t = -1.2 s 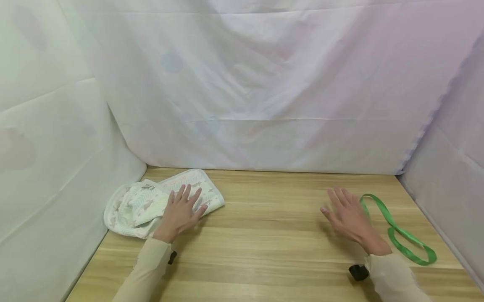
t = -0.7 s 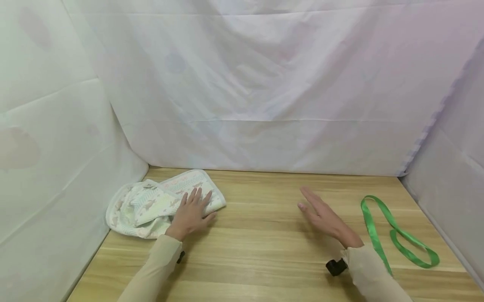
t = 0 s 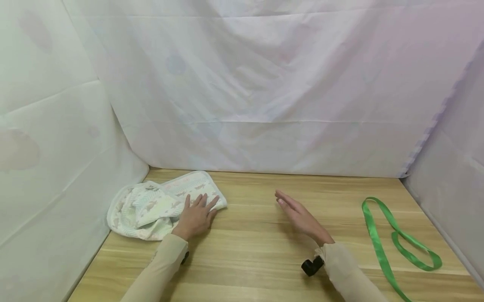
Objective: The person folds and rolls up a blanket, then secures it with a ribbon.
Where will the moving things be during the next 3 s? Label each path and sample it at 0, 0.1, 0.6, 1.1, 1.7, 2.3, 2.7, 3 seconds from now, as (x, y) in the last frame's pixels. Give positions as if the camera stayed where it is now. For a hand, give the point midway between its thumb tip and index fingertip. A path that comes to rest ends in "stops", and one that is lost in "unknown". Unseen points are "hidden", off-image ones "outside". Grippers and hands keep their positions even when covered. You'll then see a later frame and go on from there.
pastel striped baby blanket: (165, 205) (168, 206) (193, 209) (213, 216) (218, 218) (226, 219) (234, 219) (237, 219)
left hand: (217, 205) (220, 206) (245, 216) (266, 232) (243, 214) (219, 202) (232, 202) (232, 201)
right hand: (280, 196) (279, 195) (276, 192) (269, 200) (263, 205) (272, 205) (282, 206) (289, 207)

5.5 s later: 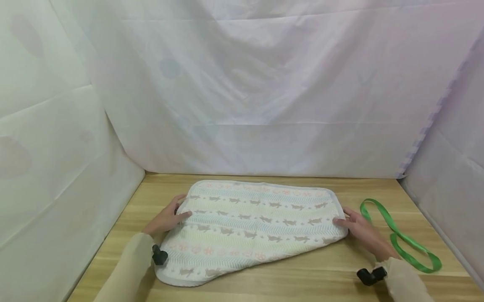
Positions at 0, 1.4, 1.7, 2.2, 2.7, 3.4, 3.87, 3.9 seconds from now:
pastel striped baby blanket: (250, 225) (260, 230) stops
right hand: (335, 213) (341, 196) (336, 207) (341, 212) (342, 218) (330, 206) stops

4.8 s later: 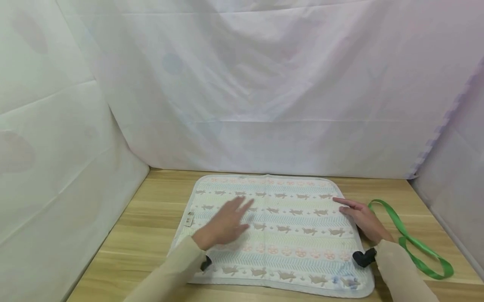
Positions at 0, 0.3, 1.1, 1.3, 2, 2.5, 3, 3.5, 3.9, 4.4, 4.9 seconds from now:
pastel striped baby blanket: (266, 228) (266, 228) (267, 228) (266, 228) (266, 228) (268, 228) (268, 226) (268, 224) (264, 224) (249, 230) (235, 230)
left hand: (251, 213) (297, 248) outside outside (363, 299) (369, 300) (365, 290) (345, 265) (308, 244) (259, 235) (218, 233)
right hand: (339, 203) (339, 204) (340, 204) (340, 204) (341, 202) (341, 203) (344, 204) (342, 189) (329, 170) (287, 161) (247, 157)

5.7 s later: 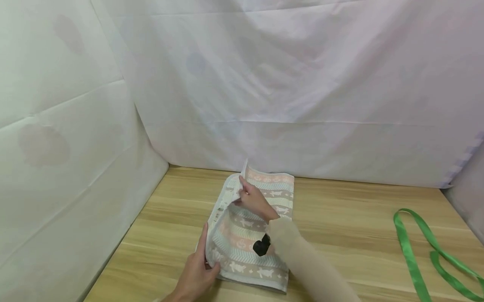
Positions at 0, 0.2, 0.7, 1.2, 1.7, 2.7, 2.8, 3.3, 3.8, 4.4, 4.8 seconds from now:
pastel striped baby blanket: (251, 228) (251, 228) (251, 228) (251, 227) (251, 226) (253, 226) (253, 226) (263, 228) (273, 228) (287, 230) (287, 230)
left hand: (212, 246) (211, 245) (208, 245) (209, 244) (219, 244) (233, 241) (233, 241) (244, 246) unknown
right hand: (240, 183) (237, 186) (234, 190) (237, 194) (262, 205) (267, 244) unknown

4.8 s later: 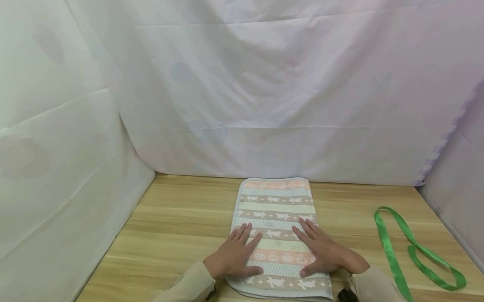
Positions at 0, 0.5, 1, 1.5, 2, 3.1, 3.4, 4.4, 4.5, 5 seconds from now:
right hand: (299, 252) (297, 256) (298, 277) (301, 285) (299, 281) (302, 258) (302, 256) (302, 261) (301, 261) (299, 271)

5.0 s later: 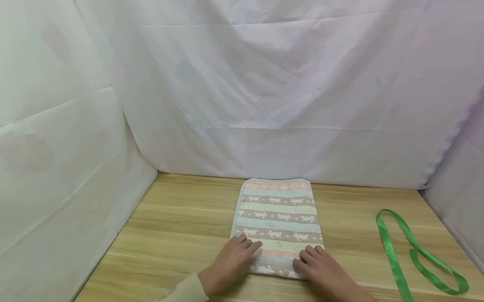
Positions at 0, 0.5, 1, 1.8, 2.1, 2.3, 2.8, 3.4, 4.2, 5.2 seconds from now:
left hand: (257, 253) (260, 265) (256, 255) (257, 243) (256, 239) (255, 237) (251, 231) (251, 232) (253, 235) (254, 243)
right hand: (300, 271) (298, 276) (300, 267) (298, 256) (300, 253) (300, 248) (301, 244) (301, 243) (298, 252) (297, 246)

